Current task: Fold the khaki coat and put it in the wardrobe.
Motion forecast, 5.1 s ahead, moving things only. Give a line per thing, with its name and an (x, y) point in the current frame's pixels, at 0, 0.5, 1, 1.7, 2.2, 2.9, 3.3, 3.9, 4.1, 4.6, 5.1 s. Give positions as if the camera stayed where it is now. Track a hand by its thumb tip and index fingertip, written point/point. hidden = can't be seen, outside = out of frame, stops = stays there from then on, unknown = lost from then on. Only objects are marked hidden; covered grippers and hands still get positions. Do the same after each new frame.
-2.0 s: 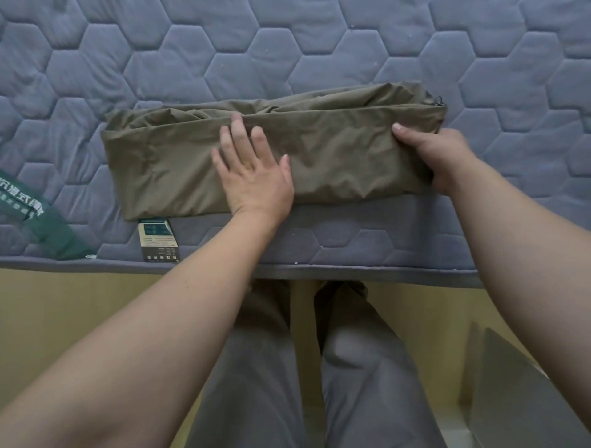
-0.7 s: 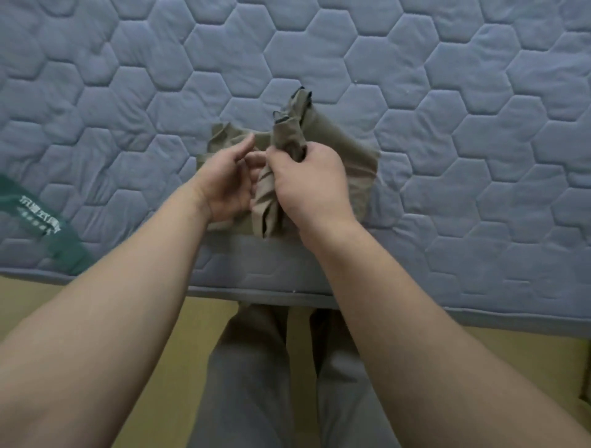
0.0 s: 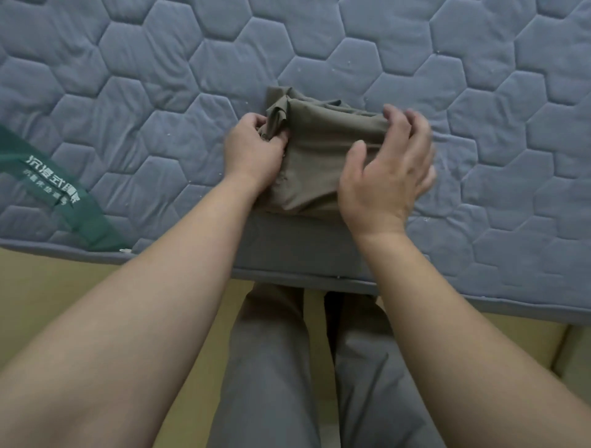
khaki coat: (328, 157) (319, 154) (471, 197) hidden hidden hidden hidden hidden hidden hidden hidden
left hand: (287, 132)/(274, 130) (301, 131)/(261, 146) (527, 228)/(490, 214) unknown
right hand: (360, 145)/(385, 113) (345, 136)/(387, 113) (460, 243)/(521, 142) unknown

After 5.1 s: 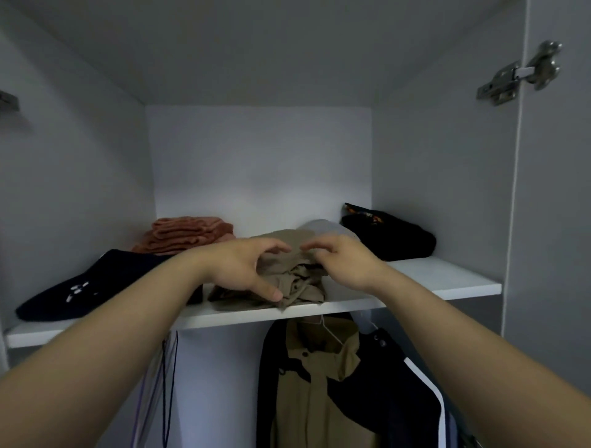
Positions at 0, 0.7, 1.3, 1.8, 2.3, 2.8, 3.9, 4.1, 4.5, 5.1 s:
khaki coat: (282, 271) (304, 263) (335, 266) (396, 263) (402, 259) (404, 260) (393, 263) (372, 266) (358, 269) (374, 270)
light grey folded garment: (325, 229) (325, 229) (325, 229) (325, 229) (320, 236) (310, 238) (273, 241) stops
left hand: (283, 298)/(292, 247) (283, 241)/(267, 236) (316, 268)/(309, 268) (334, 260)/(356, 245) (356, 241)/(345, 231) (322, 251)/(327, 244) (355, 255)/(353, 264) (333, 255)/(329, 261) (324, 253)/(321, 251) (374, 264)/(342, 252)
right hand: (315, 251)/(300, 247) (335, 251)/(339, 246) (371, 260)/(379, 274) (404, 252)/(405, 271) (407, 251)/(409, 273) (408, 252)/(410, 273) (377, 259)/(379, 279) (352, 263)/(355, 282) (381, 262)/(374, 266) (381, 227)/(389, 234)

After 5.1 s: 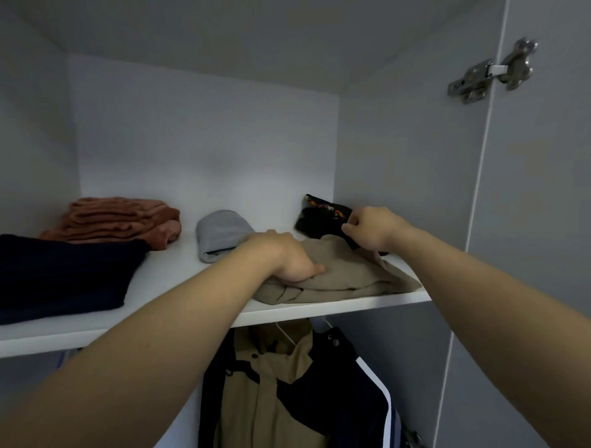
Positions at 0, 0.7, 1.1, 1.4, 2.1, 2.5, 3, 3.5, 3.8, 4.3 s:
khaki coat: (334, 272) (335, 271) (330, 271) (332, 270) (332, 270) (319, 268) (319, 268) (319, 268) (313, 269) (328, 259)
light grey folded garment: (223, 234) (223, 234) (223, 234) (223, 234) (223, 234) (223, 234) (219, 230) (221, 228) (217, 231) (201, 273)
black folded garment with colorful print: (331, 221) (342, 222) (325, 221) (310, 223) (288, 222) (288, 220) (289, 219) (293, 214) stops
left hand: (334, 266)/(301, 250) (322, 272)/(311, 256) (321, 271)/(310, 256) (321, 270)/(309, 254) (321, 269)/(310, 252) (265, 207)/(262, 197) (208, 245)/(195, 245) (227, 253)/(205, 239) (227, 261)/(214, 246) (214, 244)/(194, 243)
right hand: (345, 225)/(352, 233) (353, 246)/(336, 236) (322, 242)/(332, 224) (347, 243)/(325, 225) (311, 230)/(295, 208) (310, 230)/(297, 210) (311, 232)/(300, 212) (273, 217)/(272, 214) (267, 247)/(259, 239) (298, 241)/(296, 241)

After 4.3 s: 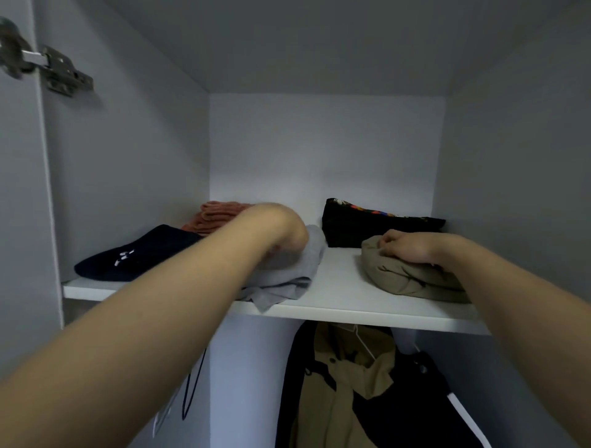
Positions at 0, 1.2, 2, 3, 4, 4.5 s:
khaki coat: (416, 272) (438, 272) stops
light grey folded garment: (288, 268) (295, 274) (179, 239) (183, 238) (198, 248) (194, 240)
left hand: (300, 242)/(284, 241) (256, 247)/(260, 212) (181, 254)/(170, 244) (180, 250)/(183, 235) (180, 235)/(174, 232) (266, 344)/(271, 341)
right hand: (382, 249)/(380, 250) (292, 259)/(297, 267) (203, 215)/(199, 212) (212, 231)/(223, 230) (222, 249)/(225, 247) (302, 305)/(303, 316)

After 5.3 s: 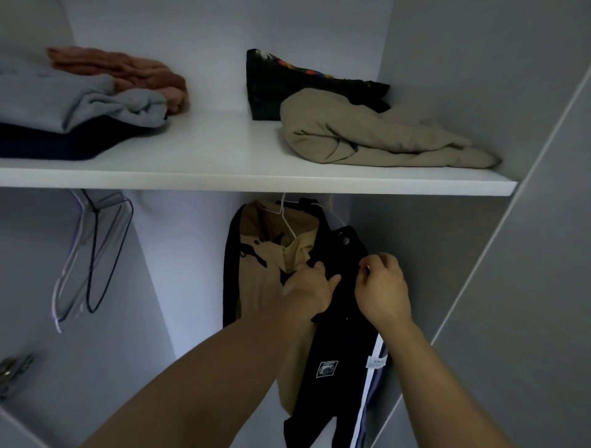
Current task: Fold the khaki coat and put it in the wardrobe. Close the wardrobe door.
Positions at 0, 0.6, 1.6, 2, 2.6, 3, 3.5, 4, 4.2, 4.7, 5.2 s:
tan and black jacket on a hanger: (291, 309) (218, 331) outside stops
black jacket with white stripes on a hanger: (368, 328) (316, 318) (297, 377) stops
white wardrobe door with black knob: (14, 432) (14, 432) (14, 432) (14, 432) (14, 432) outside outside (26, 274) (38, 266) (38, 271) outside
left hand: (336, 275)/(317, 269) (220, 290)/(218, 287) (163, 335)/(163, 313) outside unknown
right hand: (364, 272)/(363, 266) (327, 290)/(315, 271) (262, 288)/(267, 318) (73, 389)/(91, 410) outside outside outside (160, 333)/(156, 316) (224, 314)/(216, 303) (253, 317)/(266, 274) (295, 337)/(309, 289)

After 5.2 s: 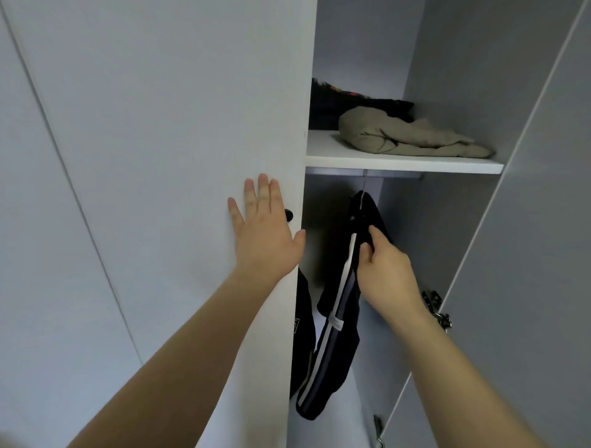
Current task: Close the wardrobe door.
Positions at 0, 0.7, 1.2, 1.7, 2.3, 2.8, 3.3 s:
white wardrobe door with black knob: (189, 217) (182, 194) stops
white wardrobe door with black knob: (526, 296) (526, 296) outside outside (430, 212) (422, 185) (417, 173)
left hand: (304, 223)/(273, 176) (550, 290)/(558, 282) outside (518, 256)/(506, 250) (315, 211)/(316, 208) (278, 230)/(269, 201) (297, 231)/(288, 176)
right hand: (366, 243)/(370, 223) outside outside outside (394, 234)/(415, 189) (316, 243)/(337, 181) (320, 241)/(320, 185)

